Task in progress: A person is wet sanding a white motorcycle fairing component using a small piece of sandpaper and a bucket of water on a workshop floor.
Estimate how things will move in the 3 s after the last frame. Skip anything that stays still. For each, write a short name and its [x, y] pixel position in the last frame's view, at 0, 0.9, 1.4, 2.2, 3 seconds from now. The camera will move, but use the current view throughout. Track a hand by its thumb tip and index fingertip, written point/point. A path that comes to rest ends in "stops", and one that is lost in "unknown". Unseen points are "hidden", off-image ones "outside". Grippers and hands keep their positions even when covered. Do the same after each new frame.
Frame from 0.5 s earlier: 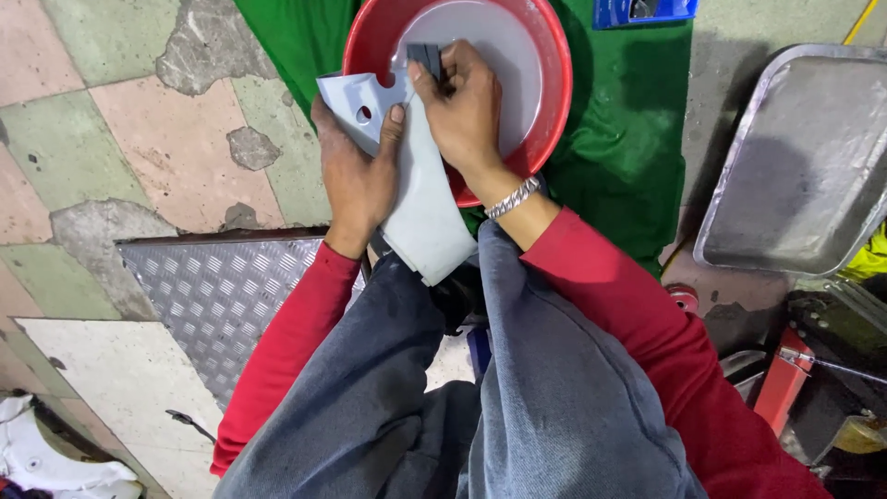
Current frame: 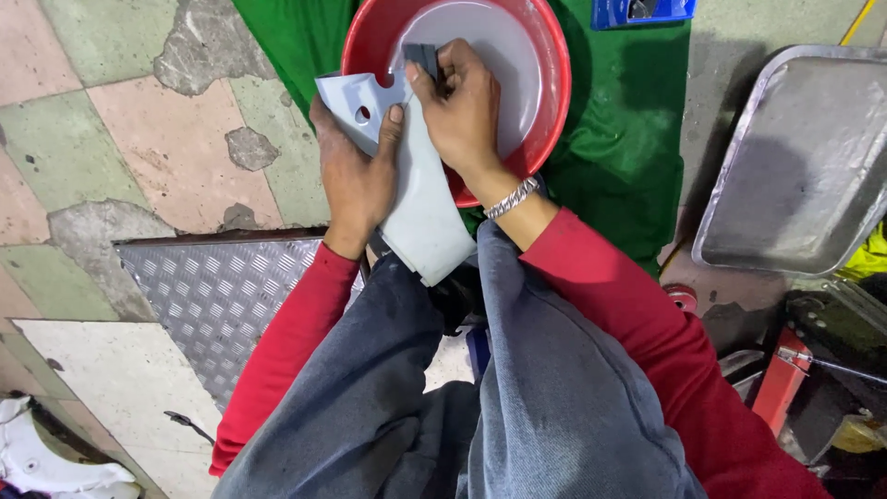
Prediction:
small dark gray sandpaper piece: [423, 60] [439, 52] [449, 45] [435, 69] [435, 71]
right hand: [409, 77]/[429, 82] [428, 65]/[443, 70] [441, 63]/[453, 57] [418, 76]/[406, 55] [415, 81]/[423, 64]

